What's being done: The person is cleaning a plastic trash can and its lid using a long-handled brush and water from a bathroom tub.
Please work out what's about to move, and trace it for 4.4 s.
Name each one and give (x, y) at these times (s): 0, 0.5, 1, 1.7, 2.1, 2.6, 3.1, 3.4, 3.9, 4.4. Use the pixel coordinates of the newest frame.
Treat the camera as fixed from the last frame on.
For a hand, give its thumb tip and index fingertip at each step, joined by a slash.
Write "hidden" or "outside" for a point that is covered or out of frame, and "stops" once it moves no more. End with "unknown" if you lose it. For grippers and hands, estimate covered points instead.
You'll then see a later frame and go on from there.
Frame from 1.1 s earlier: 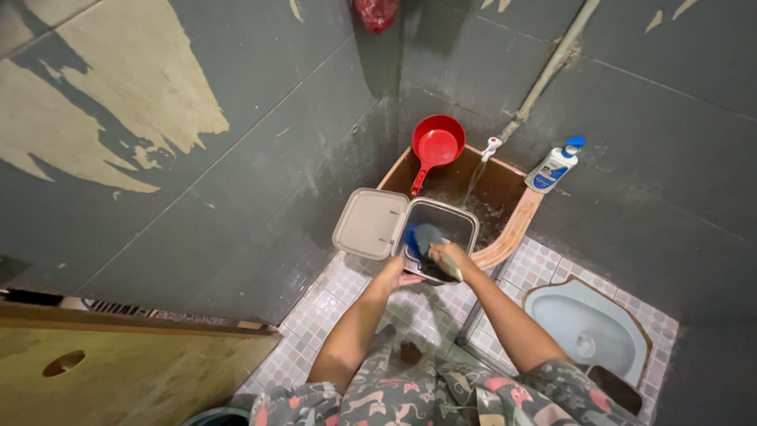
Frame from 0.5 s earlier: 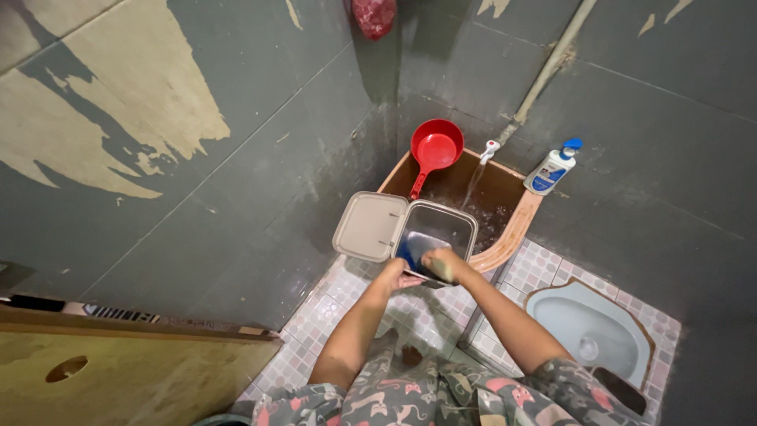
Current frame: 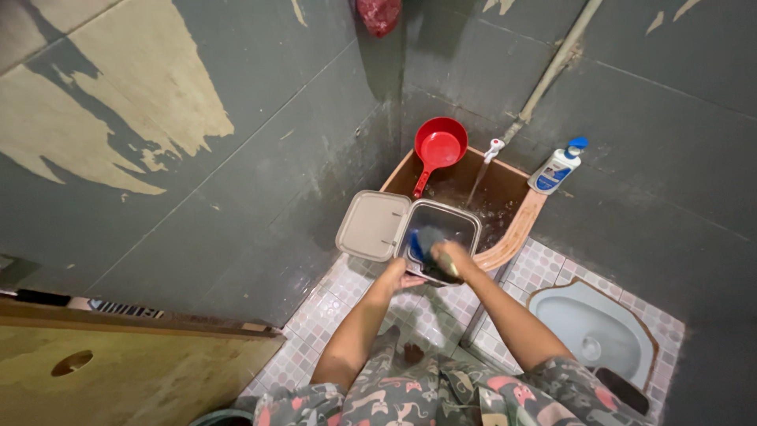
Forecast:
beige plastic trash can with hinged lid: (426, 238) (422, 238) (428, 228) (414, 203) (425, 222) (449, 264) (405, 311) (387, 315) (373, 291) (358, 311)
long-handled brush with blue bristles: (435, 252) (436, 241) (436, 247) (423, 238) (439, 252) (444, 316) (518, 316) (495, 310) hidden hidden
left hand: (412, 265)/(419, 264) (410, 265)/(415, 264) (413, 256)/(418, 249) (401, 240)/(391, 223) (409, 263)/(398, 240) (428, 304)/(424, 283) (409, 324)/(415, 325) (387, 329)/(388, 326) (375, 312)/(373, 310) (360, 335)/(358, 334)
right hand: (432, 253)/(434, 257) (433, 240)/(432, 243) (434, 248)/(436, 253) (415, 238)/(412, 238) (426, 237)/(421, 238) (434, 307)/(434, 307) (514, 305)/(508, 309) (499, 301)/(495, 309) (456, 268)/(453, 268) (428, 200)/(429, 211)

